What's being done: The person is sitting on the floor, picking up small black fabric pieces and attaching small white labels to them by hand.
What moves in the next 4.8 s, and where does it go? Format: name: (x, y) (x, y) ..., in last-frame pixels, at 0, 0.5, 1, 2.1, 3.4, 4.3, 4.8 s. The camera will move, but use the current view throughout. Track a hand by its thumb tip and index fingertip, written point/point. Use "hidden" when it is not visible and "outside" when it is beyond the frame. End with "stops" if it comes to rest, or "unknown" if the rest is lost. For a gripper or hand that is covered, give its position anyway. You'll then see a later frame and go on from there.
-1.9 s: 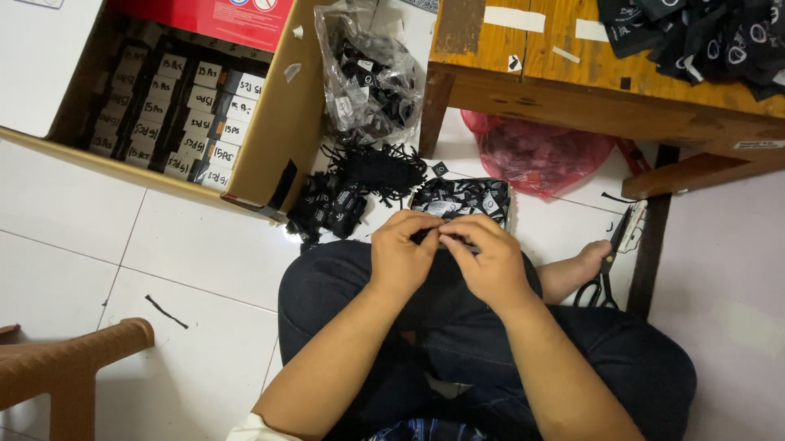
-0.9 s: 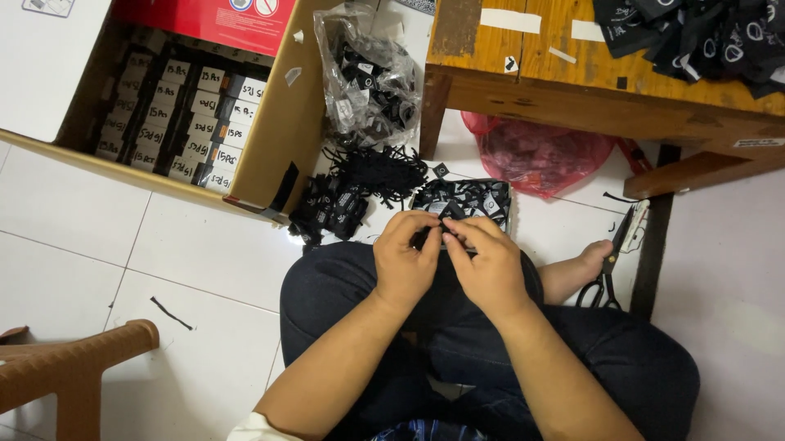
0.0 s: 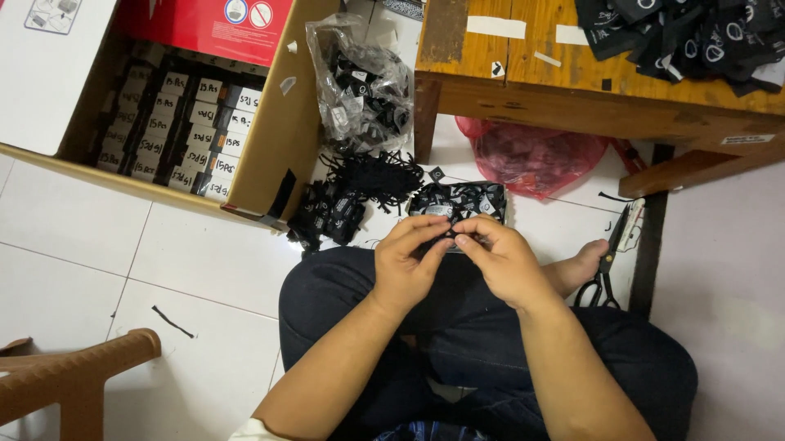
small black printed tags with string: (449, 232) (444, 216) (442, 219) (458, 238) (455, 243) stops
left hand: (450, 239)/(449, 228) (431, 225)/(427, 225) (427, 223)/(423, 226) (445, 243)/(442, 240) (448, 255)/(451, 230) (441, 261)/(448, 230) (440, 263)/(448, 228)
right hand: (456, 235)/(446, 233) (441, 237)/(448, 227) (449, 235)/(449, 235) (466, 238)/(467, 233) (461, 238)/(464, 228) (467, 239)/(468, 228) (473, 233)/(476, 224)

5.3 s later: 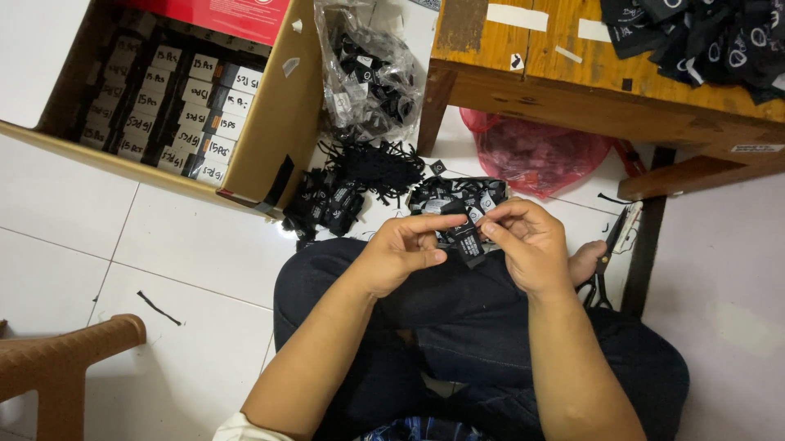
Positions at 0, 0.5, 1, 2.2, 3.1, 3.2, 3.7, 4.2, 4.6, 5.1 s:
left hand: (444, 258)/(456, 220) (442, 253)/(452, 217) (440, 248)/(456, 219) (445, 242)/(447, 219) (454, 244)/(456, 220) (455, 246)/(457, 220) (462, 248)/(461, 217) (463, 255)/(463, 217) (461, 247)/(464, 220) (461, 243)/(459, 230)
right hand: (484, 227)/(490, 216) (482, 223)/(486, 224) (472, 235)/(463, 232) (463, 246)/(467, 206) (473, 215)/(471, 210) (476, 215)/(472, 211) (477, 212)/(475, 210) (481, 214)/(480, 210) (484, 212)/(483, 208) (472, 215)/(474, 213)

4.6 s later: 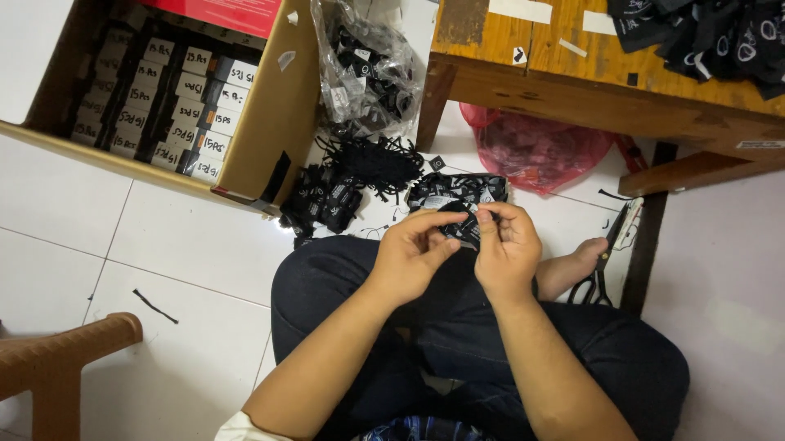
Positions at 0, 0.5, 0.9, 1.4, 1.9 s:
left hand: (459, 245)/(462, 218) (459, 241)/(457, 228) (455, 241)/(455, 228) (460, 238)/(458, 220) (437, 243)/(440, 235)
right hand: (483, 210)/(481, 206) (471, 212)/(473, 211) (450, 229)/(463, 211) (461, 228)/(473, 203) (467, 229)/(474, 213)

